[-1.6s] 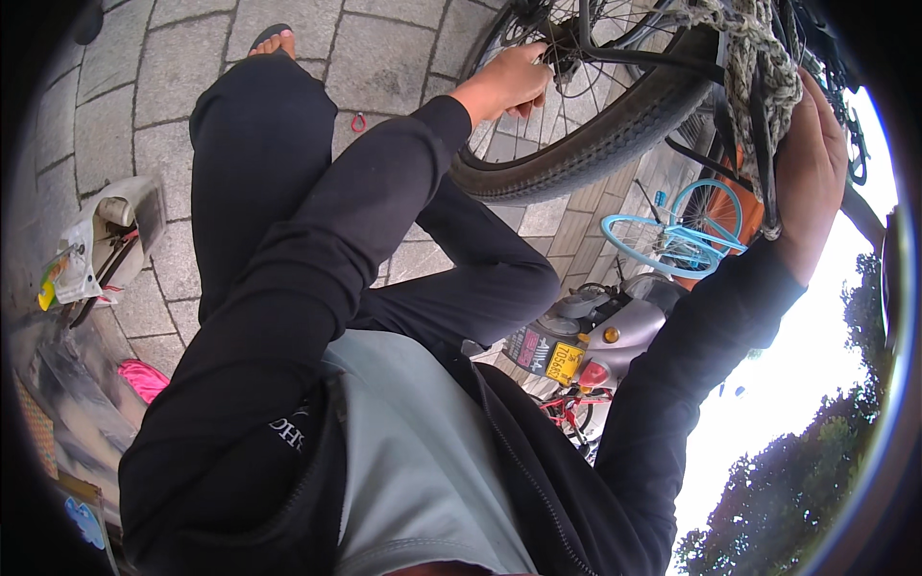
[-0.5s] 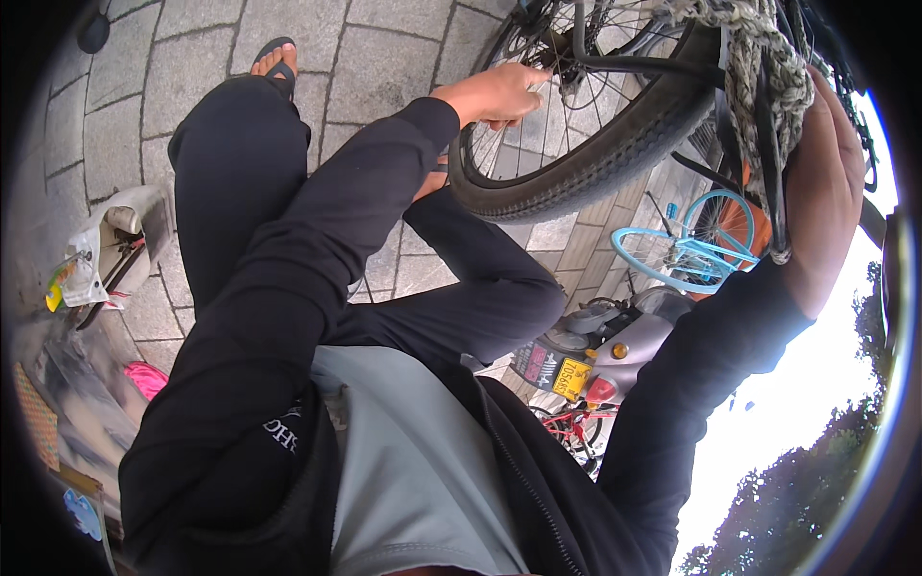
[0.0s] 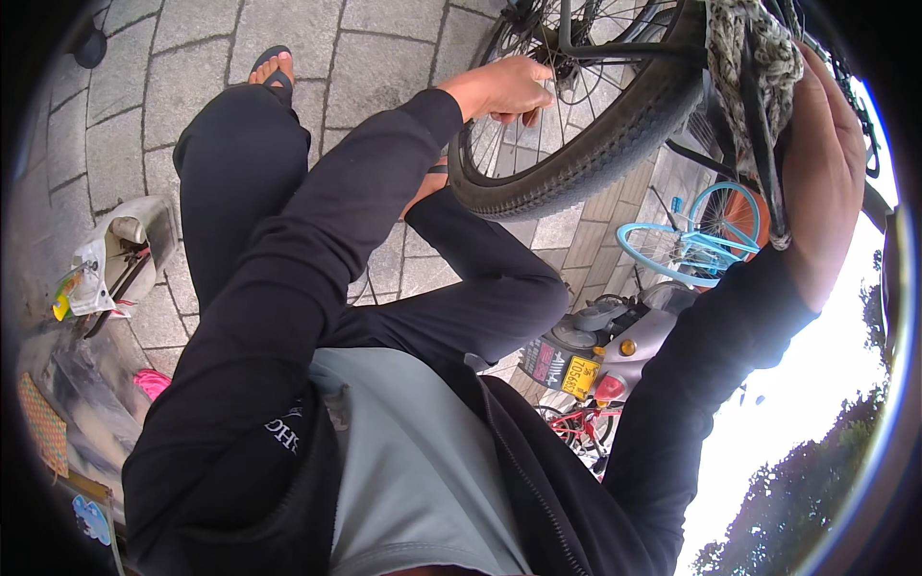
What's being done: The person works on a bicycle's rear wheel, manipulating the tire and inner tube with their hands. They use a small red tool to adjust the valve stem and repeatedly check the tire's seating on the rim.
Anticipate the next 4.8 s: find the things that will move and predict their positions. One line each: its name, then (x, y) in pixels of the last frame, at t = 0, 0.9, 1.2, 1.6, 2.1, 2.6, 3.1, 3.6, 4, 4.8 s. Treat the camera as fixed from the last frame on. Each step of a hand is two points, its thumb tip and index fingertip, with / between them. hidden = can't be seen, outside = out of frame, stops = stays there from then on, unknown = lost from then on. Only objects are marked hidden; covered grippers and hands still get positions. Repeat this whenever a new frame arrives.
thin silver wheel spoke: hidden (547, 108) (535, 108) (534, 118) (532, 137) (519, 131) (506, 126) (494, 121) (496, 103) (495, 94)
left hand: (553, 100)/(550, 74) (539, 121)/(538, 90) (536, 103)/(538, 97) (535, 119)/(533, 104) (535, 131)/(544, 133) (536, 125)/(534, 137) (521, 134)/(524, 135) (500, 117)/(493, 110) (519, 97)/(504, 64) (516, 85)/(517, 72)
right hand: (807, 77)/(794, 50) (779, 55)/(748, 28) (786, 62)/(758, 34) (784, 57)/(749, 27) (789, 62)/(764, 36) (888, 268)/(876, 235) (562, 169)/(550, 167) (504, 126)/(489, 127) (497, 131)/(488, 120) (488, 128)/(480, 103)

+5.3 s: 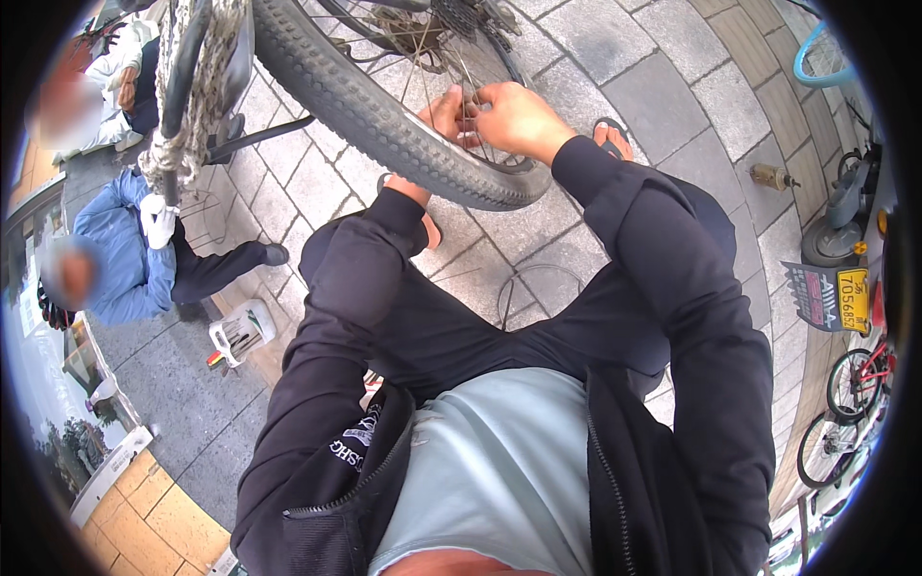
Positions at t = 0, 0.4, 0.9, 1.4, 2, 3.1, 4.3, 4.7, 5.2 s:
thin silver wheel spoke: (470, 89) (479, 91) (479, 90) (468, 81) (461, 80) (472, 64) (465, 96) (454, 127) (457, 117)
left hand: (455, 90)/(470, 99) (474, 100)/(485, 118) (471, 105)/(478, 127) (456, 107)/(463, 119) (427, 99)/(441, 108) (457, 74)/(447, 51) (446, 75)/(443, 51) (433, 154)/(446, 162) (458, 155)/(465, 165)
right hand: (487, 115)/(483, 113) (500, 114)/(494, 101) (497, 126)/(488, 115) (488, 119)/(477, 107) (480, 117)/(476, 107) (503, 96)/(491, 74) (477, 116)/(475, 120) (453, 117)/(458, 131) (458, 117)/(461, 129)

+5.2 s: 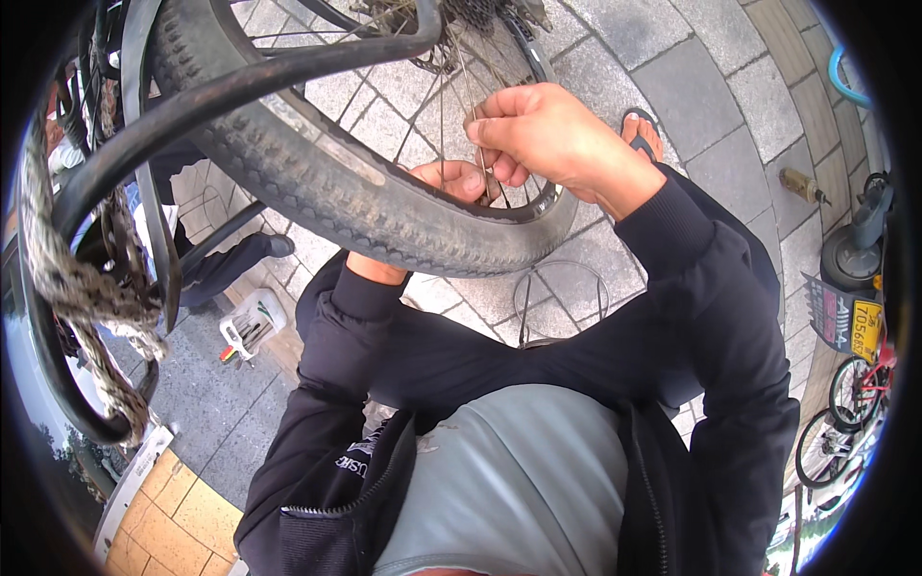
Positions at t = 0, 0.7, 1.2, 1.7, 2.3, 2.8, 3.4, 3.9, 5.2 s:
thin silver wheel spoke: (475, 130) (472, 120) (475, 122) (475, 138) (486, 147) (487, 153) (485, 152) (486, 151) (479, 148)
left hand: (477, 179)/(485, 186) (478, 165)/(480, 178) (487, 171)/(493, 191) (480, 172)/(487, 193) (490, 170)/(498, 202) (466, 187)/(481, 203) (470, 195)/(482, 213) (476, 192)/(488, 215) (472, 187)/(493, 204)
right hand: (476, 131)/(480, 144) (477, 144)/(467, 134) (495, 127)/(484, 99) (502, 158)/(475, 138) (519, 165)/(502, 142) (508, 172)/(501, 139) (504, 171)/(497, 135) (500, 168)/(500, 137) (498, 166)/(488, 137)

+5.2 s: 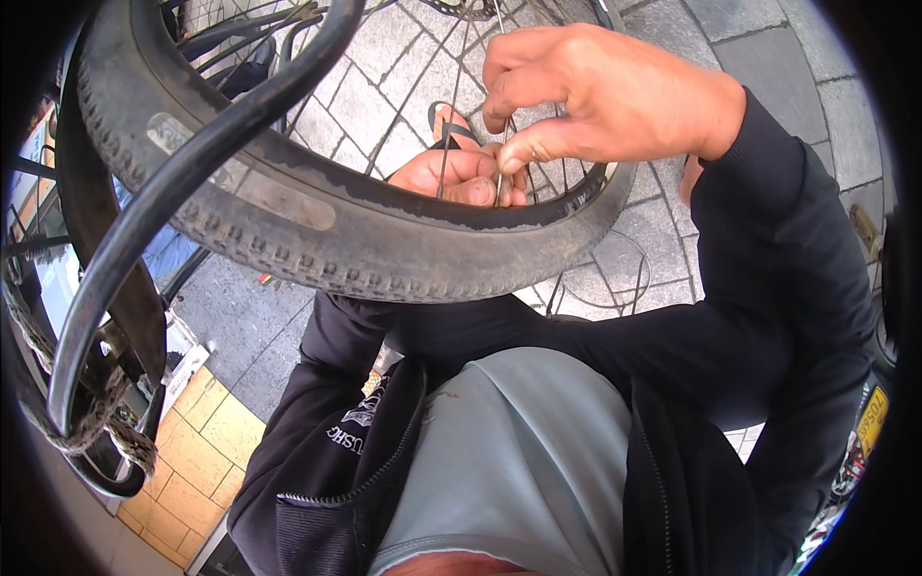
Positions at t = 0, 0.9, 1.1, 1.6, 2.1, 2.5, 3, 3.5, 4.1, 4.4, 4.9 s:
small red spoke wrench: (561, 134) (561, 134) (561, 134) (561, 134) (561, 134) (561, 134) (561, 134) (561, 134) (586, 142) (582, 188) (571, 261)
left hand: (490, 185)/(521, 194) (493, 180)/(531, 184) (496, 184)/(531, 190) (489, 176)/(526, 191) (483, 166)/(526, 185) (495, 170)/(521, 196) (483, 166)/(493, 190) (519, 115)/(548, 121) (396, 196)/(394, 177) (341, 205)/(335, 201) (330, 185)/(338, 177)
right hand: (524, 163)/(519, 120) (521, 156)/(518, 119) (523, 156)/(519, 120) (522, 157)/(517, 122) (524, 156)/(517, 123) (523, 158)/(514, 120) (537, 142)/(498, 93) (655, 293)/(670, 270) (582, 151)/(598, 129) (577, 121)/(591, 109) (580, 254)/(592, 259)

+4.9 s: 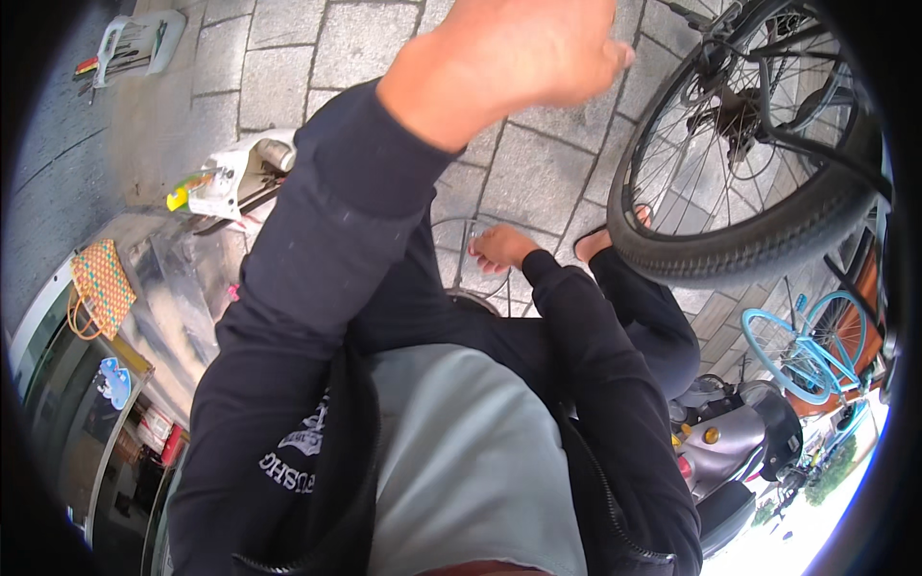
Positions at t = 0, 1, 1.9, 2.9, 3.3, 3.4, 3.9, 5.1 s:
small red spoke wrench: (474, 251) (663, 299) (701, 220) (691, 213) hidden hidden hidden hidden
left hand: (619, 64)/(583, 47) (643, 159)/(631, 164) (656, 222)/(635, 223) (628, 216)/(637, 220) (625, 210)/(642, 212) (625, 213)/(644, 215) (638, 223)/(652, 220) (632, 228)/(636, 224)
right hand: (474, 246)/(476, 256) (658, 293)/(654, 290) (696, 215)/(690, 212) (677, 215)/(673, 208) (680, 217)/(674, 210) (683, 216)/(676, 207) (684, 215)/(682, 197) (667, 198)/(664, 191)

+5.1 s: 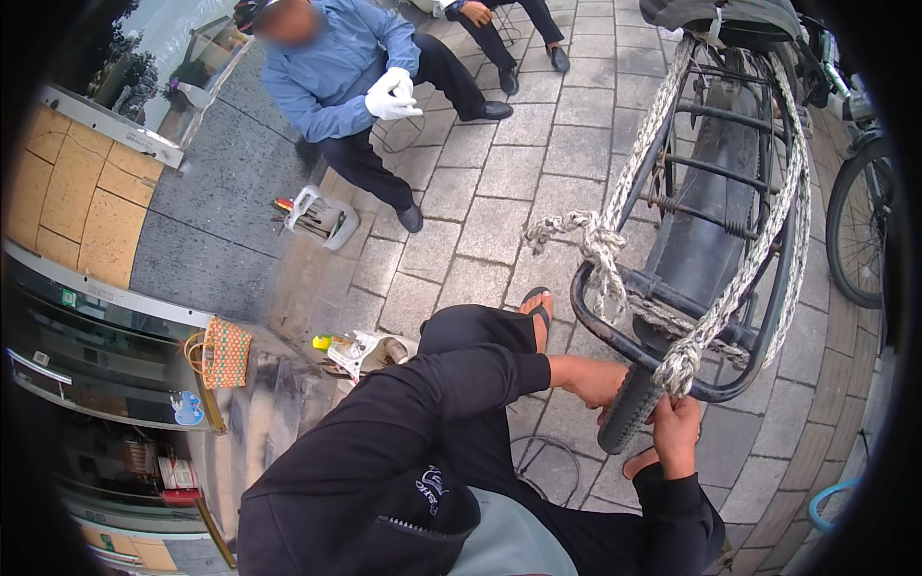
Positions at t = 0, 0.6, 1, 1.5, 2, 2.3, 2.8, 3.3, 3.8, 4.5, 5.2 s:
small red spoke wrench: hidden (635, 392) (633, 394) (632, 394) (630, 399) (631, 398) (632, 392) (680, 372) (643, 380) stops
left hand: (615, 416)/(622, 413) (633, 381)/(628, 383) (635, 384)/(628, 385) (633, 382)/(621, 389) (648, 378)/(620, 396) (646, 384)/(622, 397) (636, 375)/(617, 385) (644, 362)/(635, 372) stops
right hand: (659, 392)/(660, 388) (648, 396)/(646, 388) (643, 395)/(643, 393) (643, 396)/(641, 394) (643, 397)/(635, 412) (640, 399)/(632, 414) (642, 394)/(631, 405) (684, 380)/(668, 384) (651, 387)/(637, 396) (649, 397)/(634, 407) (654, 389)/(642, 403)

